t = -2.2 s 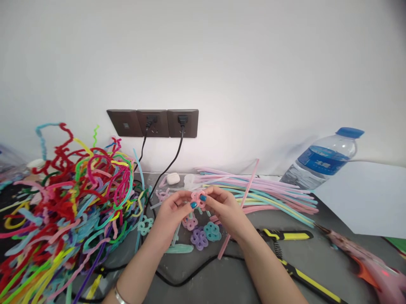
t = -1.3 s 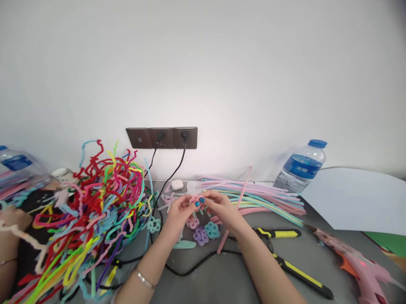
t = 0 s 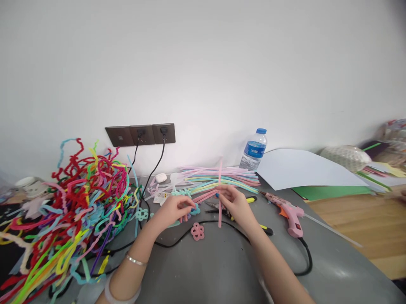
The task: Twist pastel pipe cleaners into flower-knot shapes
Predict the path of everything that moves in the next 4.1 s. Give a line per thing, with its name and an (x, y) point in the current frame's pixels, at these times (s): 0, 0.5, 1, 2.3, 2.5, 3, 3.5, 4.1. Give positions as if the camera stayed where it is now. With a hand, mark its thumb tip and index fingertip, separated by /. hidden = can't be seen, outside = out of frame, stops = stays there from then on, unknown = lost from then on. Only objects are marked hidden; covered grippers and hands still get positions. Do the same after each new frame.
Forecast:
long pink pipe cleaner: (220, 191) (220, 177) (211, 171) (207, 162) (201, 161) (207, 160) (215, 169) (192, 182)
pair of translucent glue sticks: hidden hidden (169, 201) (171, 176) (185, 185) (185, 178) (190, 203) (209, 220)
left hand: (193, 209)/(196, 210) (192, 203)/(197, 204) (164, 194)/(164, 190) (167, 189)/(165, 199) (181, 192)/(183, 203) (180, 186)/(183, 193) (178, 212)/(172, 226) (192, 217)/(188, 234)
right hand: (216, 193)/(215, 189) (214, 183)/(208, 183) (207, 179)/(210, 189) (191, 166)/(185, 176) (187, 170)/(181, 179) (192, 166)/(187, 175) (217, 177)/(215, 180) (181, 209)/(181, 205)

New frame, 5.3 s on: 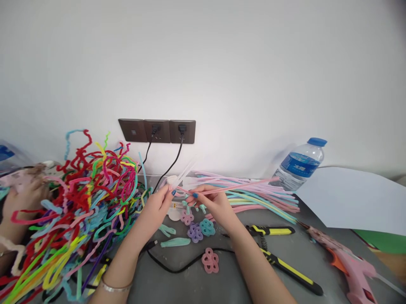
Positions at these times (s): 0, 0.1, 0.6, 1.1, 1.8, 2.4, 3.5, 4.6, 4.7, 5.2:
long pink pipe cleaner: (225, 189) (227, 194) (256, 214) (215, 194) (209, 218) (210, 201) (200, 213) (197, 244) (195, 224) (190, 200)
pair of translucent glue sticks: (180, 178) (179, 180) (232, 265) (207, 201) (232, 280) (207, 190) (216, 212) (220, 249) (217, 219) (203, 189)
left hand: (174, 192)/(174, 200) (172, 193)/(174, 196) (196, 256)/(193, 270) (190, 213)/(190, 227) (193, 270)/(190, 282) (190, 206)/(192, 217) (195, 223)/(193, 237) (191, 250)/(182, 267) (188, 227)/(186, 245) (187, 202)/(190, 204)
right hand: (194, 193)/(191, 196) (190, 200)/(186, 204) (207, 243)/(206, 253) (196, 202)/(203, 208) (198, 230)/(202, 238) (199, 204)/(206, 207) (199, 205)/(206, 207) (196, 219)/(201, 228) (199, 211)/(202, 214) (198, 203)/(201, 210)

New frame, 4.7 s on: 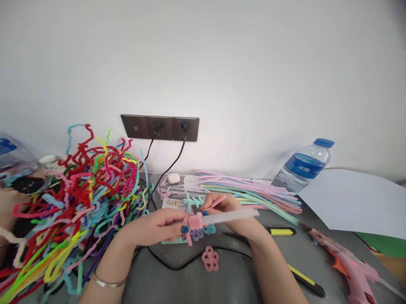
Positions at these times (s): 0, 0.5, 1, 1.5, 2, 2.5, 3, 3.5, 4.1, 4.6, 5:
long pink pipe cleaner: (196, 222) (192, 198) (191, 197) (192, 198) (190, 197) (192, 207) (200, 221) (192, 195) (202, 230) (195, 197) (202, 239)
pair of translucent glue sticks: (219, 218) (205, 187) (206, 188) (209, 191) (205, 191) (209, 202) (225, 223) (207, 190) (222, 233) (207, 190) (224, 240)
left hand: (190, 225)/(187, 242) (188, 200)/(191, 202) (188, 202)/(194, 190) (188, 203)/(193, 194) (184, 201)/(193, 191) (189, 212)/(200, 204) (195, 226)/(205, 217) (184, 201)/(195, 190) (188, 230)/(206, 226) (191, 204)/(185, 214) (195, 247)/(186, 257)
right hand: (201, 209)/(204, 213) (200, 201)/(203, 208) (201, 202)/(203, 208) (200, 201)/(200, 209) (201, 205)/(201, 208) (210, 210)/(201, 214) (206, 207)/(210, 214) (208, 203)/(201, 204) (211, 219)/(214, 224) (215, 191)/(213, 195) (215, 209)/(216, 212)

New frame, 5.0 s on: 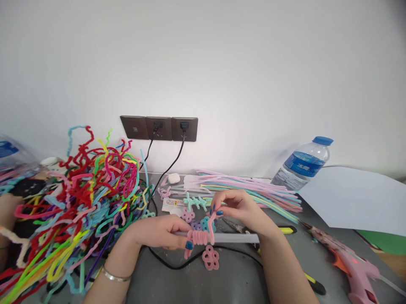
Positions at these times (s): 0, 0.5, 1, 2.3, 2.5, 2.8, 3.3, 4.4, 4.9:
long pink pipe cleaner: (202, 237) (190, 198) (190, 191) (208, 212) (201, 191) (200, 213) (212, 195) (203, 198) (203, 205)
pair of translucent glue sticks: (223, 238) (205, 187) (190, 183) (214, 221) (191, 182) (208, 200) (204, 199) (203, 191) hidden
left hand: (195, 245)/(186, 256) (188, 205)/(182, 217) (185, 195)/(175, 207) (198, 227)/(188, 240) (185, 193)/(178, 205) (183, 215)/(180, 228) (193, 211)/(184, 223) (192, 204)/(187, 215) (194, 210)/(189, 223)
right hand: (215, 208)/(215, 211) (221, 187)/(219, 190) (221, 203)/(221, 208) (237, 184)/(239, 183) (239, 201)/(241, 197) (214, 205)/(213, 204) (248, 176)/(251, 175) (202, 197)/(195, 193) (199, 206)/(191, 207)

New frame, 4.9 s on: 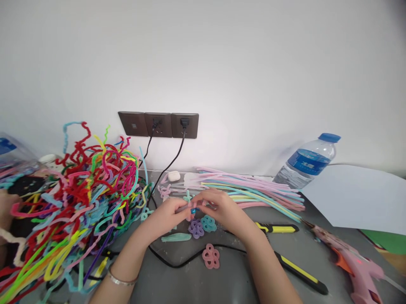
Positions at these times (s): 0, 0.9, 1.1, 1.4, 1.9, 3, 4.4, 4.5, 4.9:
long pink pipe cleaner: (203, 203) (200, 209) (203, 210) (219, 226) (228, 251) (232, 265) (230, 228) (221, 210) (210, 186)
pair of translucent glue sticks: hidden hidden hidden hidden (217, 232) (236, 257) (225, 230) (220, 211) (204, 186)
left hand: (194, 209)/(189, 221) (194, 213)/(187, 225) (192, 208)/(186, 220) (191, 211)/(185, 223) (196, 238)/(187, 247) (204, 253)/(192, 274) (202, 235)/(187, 250) (198, 222)/(187, 238) (190, 202)/(182, 218)
right hand: (199, 205)/(191, 206) (202, 208)/(197, 213) (203, 206)/(200, 213) (203, 208)/(198, 211) (203, 225)/(198, 230) (212, 247)/(205, 242) (199, 216)/(201, 215) (203, 204)/(203, 202) (234, 173)/(224, 174)

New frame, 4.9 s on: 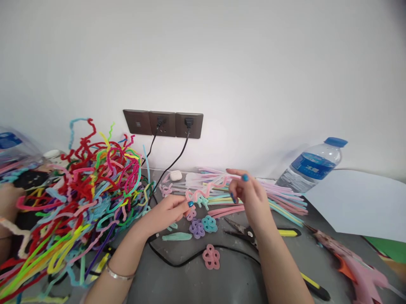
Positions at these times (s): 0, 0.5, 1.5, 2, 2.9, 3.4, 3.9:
long pink pipe cleaner: (213, 186) (222, 203) (224, 210) (221, 213) (224, 209) (234, 209) (213, 226)
pair of translucent glue sticks: (207, 186) (209, 186) (211, 186) (216, 190) (202, 178) (199, 179) (238, 298)
left hand: (193, 201)/(184, 217) (195, 201)/(186, 216) (196, 203)/(188, 218) (198, 210)/(191, 223) (192, 194)/(186, 210) (190, 193)/(183, 207) (204, 286)/outside
right hand: (238, 174)/(227, 174) (198, 200)/(194, 198) (195, 200)/(186, 196) (192, 199)/(189, 202) (198, 196)/(201, 199) (206, 200)/(204, 204) (209, 235)/(213, 246)

